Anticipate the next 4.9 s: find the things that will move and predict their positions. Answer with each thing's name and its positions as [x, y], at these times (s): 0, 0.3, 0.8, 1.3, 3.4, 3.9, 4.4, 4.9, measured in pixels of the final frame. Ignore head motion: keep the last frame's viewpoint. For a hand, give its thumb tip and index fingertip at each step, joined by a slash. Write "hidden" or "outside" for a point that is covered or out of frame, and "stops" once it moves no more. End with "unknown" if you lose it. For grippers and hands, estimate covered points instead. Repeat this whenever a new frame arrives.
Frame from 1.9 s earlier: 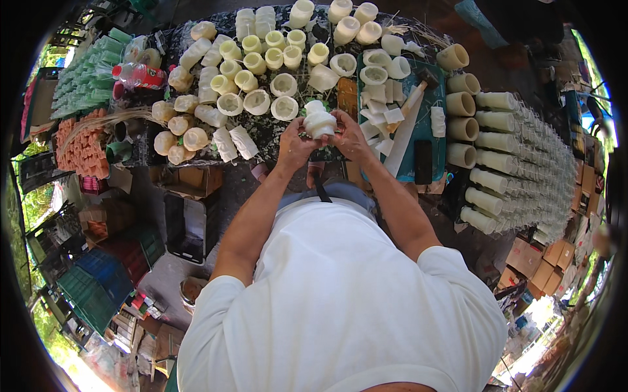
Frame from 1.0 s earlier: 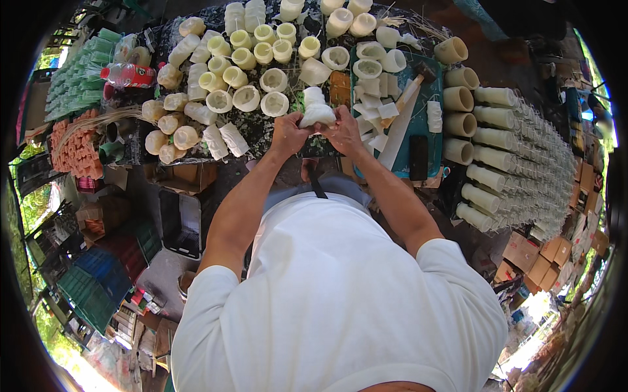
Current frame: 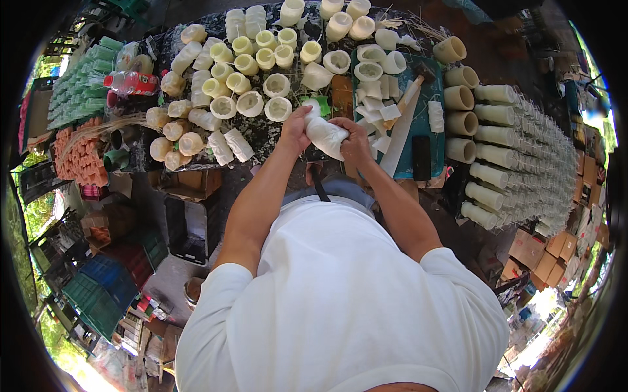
white silicone candle mold: [329, 138] [356, 125] [331, 113] [326, 125] [217, 20] [217, 26] stops
white silicone candle mold: [339, 26] [339, 26] [339, 26] [339, 26] [329, 24] [325, 92] [298, 141] [289, 145]
left hand: [308, 102]/[315, 106] [325, 115]/[306, 100] [320, 116]/[320, 111] [312, 94]/[318, 107] [228, 26]/[219, 28] [300, 136]/[287, 95] [275, 126]/[270, 130] [281, 147]/[281, 142]
right hand: [335, 136]/[333, 122] [357, 126]/[356, 112] [343, 132]/[339, 113] [338, 116]/[333, 110] [351, 37]/[352, 19] [344, 107]/[357, 95] [304, 160]/[314, 141] [296, 142]/[299, 145]

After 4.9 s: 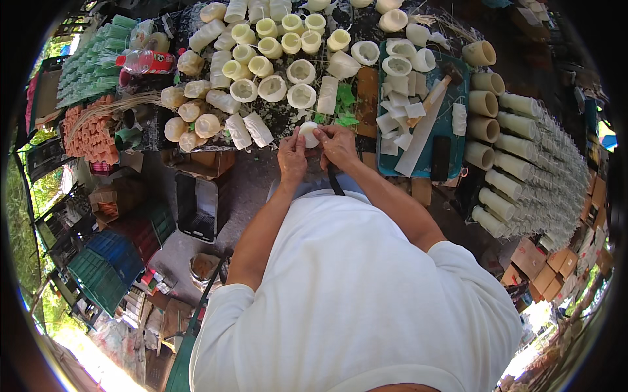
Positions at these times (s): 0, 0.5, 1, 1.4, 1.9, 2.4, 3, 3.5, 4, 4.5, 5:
white silicone candle mold: [309, 134] [316, 133] [314, 131] [305, 107] [305, 104] [291, 99] [292, 100] [290, 100] [294, 97] [326, 128] [325, 124]
left hand: [300, 135]/[300, 130] [299, 124]/[299, 133] [306, 142]/[304, 114] [306, 124]/[300, 98] [306, 109]/[301, 100] [297, 103]/[288, 97] [287, 96]/[294, 94] [290, 97]/[288, 92] [296, 93]/[285, 92] [327, 159]/[312, 111] [335, 150]/[316, 122]
right hand: [315, 132]/[318, 134] [330, 124]/[329, 133] [328, 119]/[326, 126] [322, 113]/[323, 114] [317, 126]/[322, 112] [309, 118]/[316, 99] [313, 116]/[315, 105] [309, 119]/[314, 106] [319, 111]/[324, 100] [335, 158]/[336, 92] [330, 148]/[344, 110]

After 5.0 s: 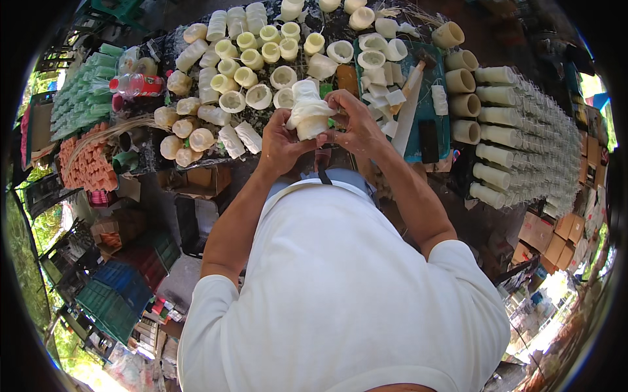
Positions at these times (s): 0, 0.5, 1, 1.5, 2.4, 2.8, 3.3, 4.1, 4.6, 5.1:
white silicone candle mold: [310, 117] [325, 121] [337, 137] [341, 119] [349, 124] [347, 121] [350, 123] [345, 115] [344, 95] [351, 95]
white carved candle: [305, 91] [325, 98] [336, 116] [340, 98] [351, 97] [340, 94] [315, 82] [298, 78] [260, 83] [255, 164]
left hand: [323, 140]/[302, 118] [323, 145]/[311, 117] [338, 158]/[328, 130] [340, 130]/[333, 123] [322, 128]/[319, 128] [348, 96]/[347, 95] [321, 74]/[310, 71] [319, 96]/[293, 68] [275, 91]/[258, 70] [240, 162]/[256, 147]
right hand: [319, 140]/[326, 103] [324, 142]/[338, 111] [343, 158]/[345, 130] [340, 134]/[351, 122] [349, 127]/[359, 114] [354, 127]/[358, 111] [363, 129]/[359, 114] [374, 121]/[353, 104] [356, 110]/[349, 96] [308, 99]/[325, 71]

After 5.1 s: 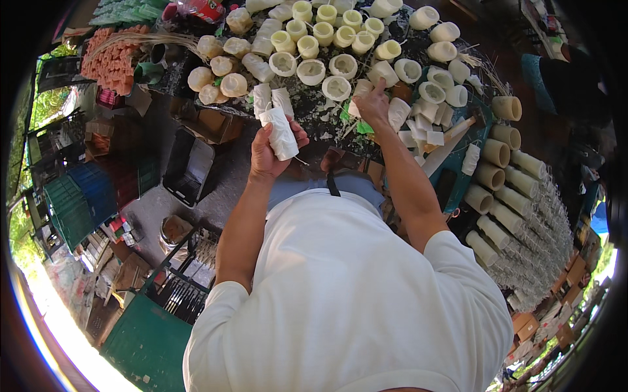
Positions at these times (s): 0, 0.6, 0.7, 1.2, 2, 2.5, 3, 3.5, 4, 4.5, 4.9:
white carved candle: [360, 96] [231, 143] [216, 149] [187, 171] [214, 162] [221, 160] [216, 162] [210, 165] hidden hidden hidden
white carved candle: [279, 134] [218, 156] [205, 163] [184, 184] [193, 178] [215, 165] [211, 168] [205, 170] hidden hidden hidden
white carved candle: [262, 100] [262, 100] [265, 99] [304, 110] [197, 157] [219, 151] [221, 150] [214, 148] hidden hidden hidden
white carved candle: [283, 101] [281, 104] [284, 100] [304, 85] [204, 163] [223, 147] [223, 143] [216, 142] hidden hidden hidden
left hand: [266, 126]/[288, 119] [198, 151]/[227, 140] [189, 157]/[211, 146] [173, 182]/[189, 169] [189, 174]/[195, 171] [221, 155]/[220, 161] [216, 162]/[210, 167] [212, 170]/[206, 167] [223, 177]/[222, 171] [229, 159]/[228, 143] [256, 165]/[256, 150]
right hand: [355, 97]/[384, 80] [274, 115]/[293, 95] [267, 113]/[292, 89] [296, 95]/[307, 90] [199, 160]/[200, 158] [218, 156]/[222, 151] [221, 156]/[225, 146] [216, 160]/[219, 152] [221, 173]/[229, 170] [326, 122]/[350, 115] [355, 128]/[369, 123]

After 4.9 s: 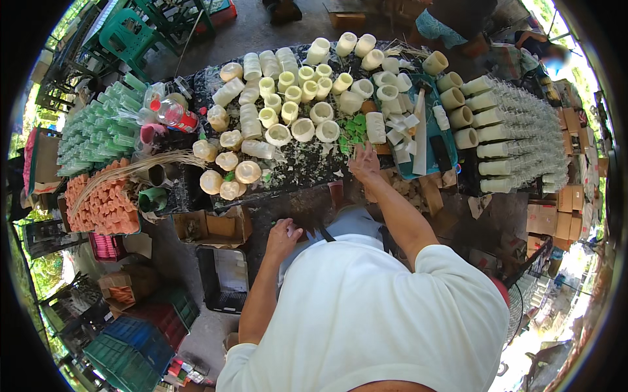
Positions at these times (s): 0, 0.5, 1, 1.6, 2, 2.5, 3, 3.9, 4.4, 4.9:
white silicone candle mold: [376, 127] [373, 127] [350, 136] [347, 143] [354, 150] [360, 139] [343, 135] [234, 114] stops
white silicone candle mold: [345, 44] [345, 44] [345, 44] [345, 44] [345, 44] [345, 44] [345, 44] [345, 50] [363, 127] [316, 167]
left hand: [299, 230]/[291, 219] [354, 171]/[342, 161] [337, 140]/[337, 134] [335, 134]/[342, 136] [348, 136]/[357, 139] [345, 131]/[350, 135] [350, 151]/[334, 126] [251, 137]/[236, 134] [344, 166]/[332, 155] [321, 170]/[310, 163]
right hand: [353, 157]/[360, 146] [374, 140]/[374, 128] [365, 143]/[365, 139] [352, 138]/[343, 133] [357, 144]/[355, 144] [367, 149]/[368, 133] [353, 141]/[350, 121] [354, 49]/[345, 40] [368, 130]/[370, 115] [323, 168]/[322, 164]

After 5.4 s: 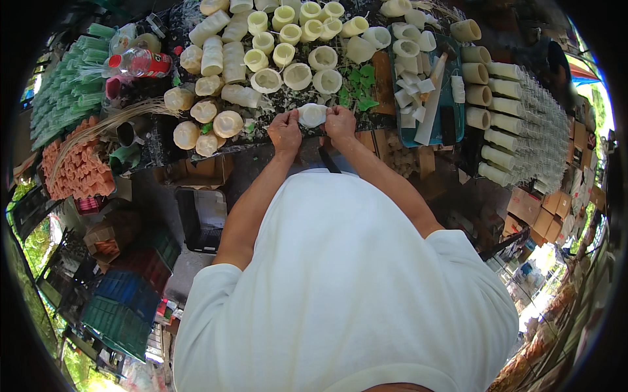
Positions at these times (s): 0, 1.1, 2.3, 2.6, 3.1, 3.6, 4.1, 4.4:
white silicone candle mold: [312, 116] [318, 124] [347, 107] [350, 109] [353, 103] [358, 108] [364, 113] [372, 118]
white carved candle: hidden [324, 107] [343, 81] [344, 88] [349, 80] [358, 82] [356, 86] [367, 87]
left hand: [293, 112]/[294, 112] [327, 147]/[318, 104] [352, 134]/[332, 105] [348, 130]/[336, 115] [359, 119]/[342, 99] [358, 122]/[344, 102] [363, 129]/[349, 115] [360, 126]/[357, 118]
right hand: [326, 110]/[324, 114] [340, 103]/[325, 91] [347, 135]/[358, 99] [348, 131]/[365, 107] [353, 123]/[362, 99] [356, 124]/[370, 105] [363, 129]/[373, 107] [373, 125]/[382, 112]

